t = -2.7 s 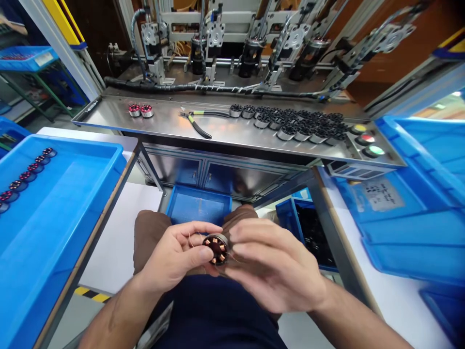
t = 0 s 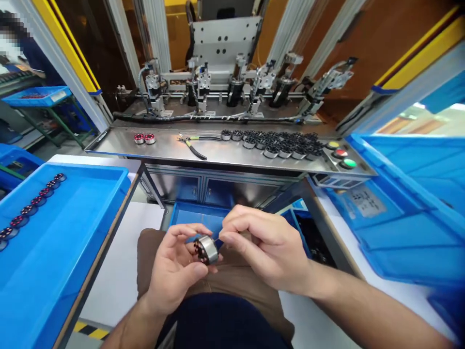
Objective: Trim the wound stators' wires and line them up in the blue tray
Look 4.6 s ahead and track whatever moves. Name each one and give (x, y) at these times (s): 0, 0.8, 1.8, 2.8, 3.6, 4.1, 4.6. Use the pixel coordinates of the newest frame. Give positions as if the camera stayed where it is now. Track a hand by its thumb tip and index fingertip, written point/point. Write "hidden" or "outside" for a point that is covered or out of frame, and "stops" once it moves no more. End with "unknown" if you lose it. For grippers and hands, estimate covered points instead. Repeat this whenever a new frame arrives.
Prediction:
copper-wound stator: (206, 250) (201, 236) (211, 246) (219, 267) (172, 235) (163, 237) (175, 231)
green and black cutting pliers: (191, 144) (191, 144) (191, 144) (191, 144) (191, 144) (189, 147) (231, 185)
left hand: (205, 266)/(197, 233) (201, 256)/(191, 236) (217, 263)/(212, 229) (213, 276)/(231, 257) (177, 246)/(174, 225) (158, 235)/(161, 227) (177, 237)/(176, 220)
right hand: (223, 232)/(224, 247) (213, 249)/(215, 270) (225, 260)/(222, 254) (242, 249)/(237, 262) (197, 173)/(200, 163) (192, 155)/(192, 146) (242, 194)/(220, 185)

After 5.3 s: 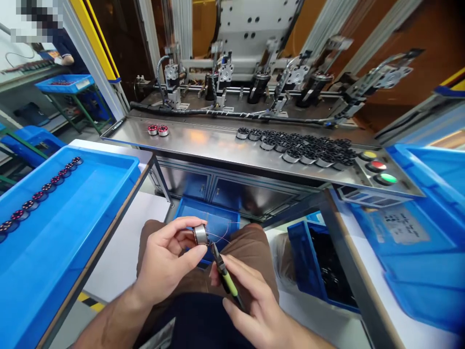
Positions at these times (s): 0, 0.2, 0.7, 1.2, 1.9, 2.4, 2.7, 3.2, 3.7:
copper-wound stator: (200, 235) (202, 235) (198, 237) (195, 241) (200, 248) (196, 241) (200, 242) (197, 242) (195, 244)
green and black cutting pliers: (226, 275) (227, 276) (226, 274) (221, 271) (221, 269) (225, 252) (239, 276) (228, 281) (227, 280)
left hand: (206, 247)/(204, 224) (207, 245)/(206, 223) (197, 242)/(199, 229) (195, 247)/(198, 237) (197, 257)/(203, 245) (194, 255)/(191, 228) (195, 252)/(202, 235) (189, 254)/(189, 242) (187, 258)/(181, 245)
right hand: (229, 299)/(217, 256) (230, 295)/(216, 256) (232, 290)/(216, 252) (228, 288)/(211, 249) (227, 291)/(211, 251) (223, 281)/(214, 248) (252, 329)/(237, 261) (256, 342)/(224, 266) (242, 328)/(221, 263)

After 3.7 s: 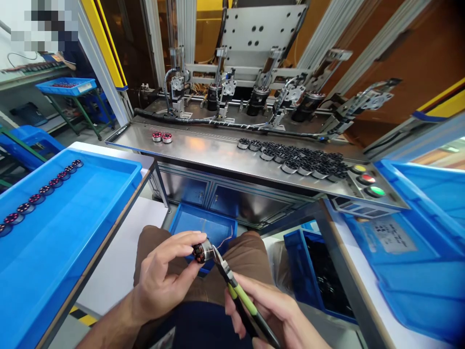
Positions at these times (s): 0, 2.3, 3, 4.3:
copper-wound stator: (203, 251) outside hidden hidden
red-wound stator: (157, 137) (157, 137) (157, 137) (125, 130)
green and black cutting pliers: (235, 288) hidden (193, 150) (193, 136)
left hand: (193, 265)/(191, 252) outside unknown

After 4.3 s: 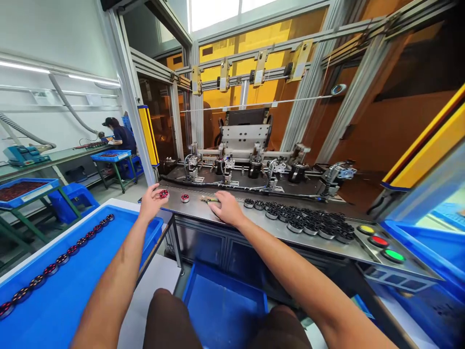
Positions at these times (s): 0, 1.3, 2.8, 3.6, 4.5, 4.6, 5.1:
red-wound stator: (163, 195) (224, 308) (235, 324) (234, 328) (229, 330) (227, 325) (231, 328)
green and black cutting pliers: (211, 200) (220, 208) stops
left hand: (169, 195)/(164, 186) (226, 323)/(215, 283) (240, 343)/(230, 292) (241, 342)/(237, 306) (237, 343)/(233, 307) (236, 340)/(231, 304) (240, 344)/(236, 306)
right hand: (208, 203)/(210, 197) outside (250, 316)/(259, 335) (250, 331)/(251, 333) (250, 306)/(249, 322) (252, 315)/(248, 318) (250, 324)/(251, 334)

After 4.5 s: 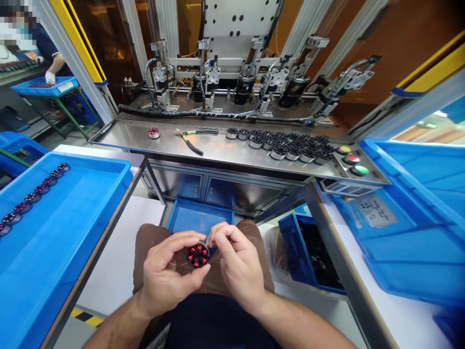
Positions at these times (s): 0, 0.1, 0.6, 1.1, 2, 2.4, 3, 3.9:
red-wound stator: (198, 255) (195, 252) (200, 254) (197, 255) (204, 268) (205, 262) (207, 255) (208, 244)
left hand: (204, 265)/(201, 241) (203, 263)/(198, 238) (207, 266)/(203, 239) (203, 265)/(206, 240) (217, 288)/(218, 258) (215, 280)/(218, 251) (221, 273)/(203, 240) (191, 260)/(203, 250)
right hand: (219, 235)/(216, 247) (220, 242)/(216, 244) (217, 252)/(217, 259) (221, 256)/(217, 254) (217, 299)/(203, 267) (216, 275)/(211, 275) (228, 257)/(221, 264) (225, 238)/(223, 252)

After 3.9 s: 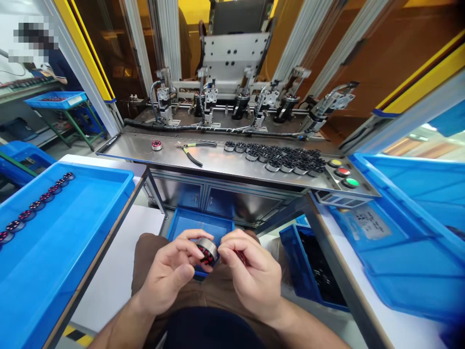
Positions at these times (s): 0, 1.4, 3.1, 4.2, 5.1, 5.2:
red-wound stator: (206, 252) (210, 261) (213, 263) (214, 280) (201, 253) (203, 261)
left hand: (190, 267)/(202, 258) (214, 282)/(201, 245) (213, 296)/(202, 257) (200, 268)/(223, 294) (192, 266)/(192, 236) (181, 256)/(190, 234)
right hand: (222, 247)/(221, 260) (218, 249)/(220, 267) (234, 260)/(226, 266) unknown

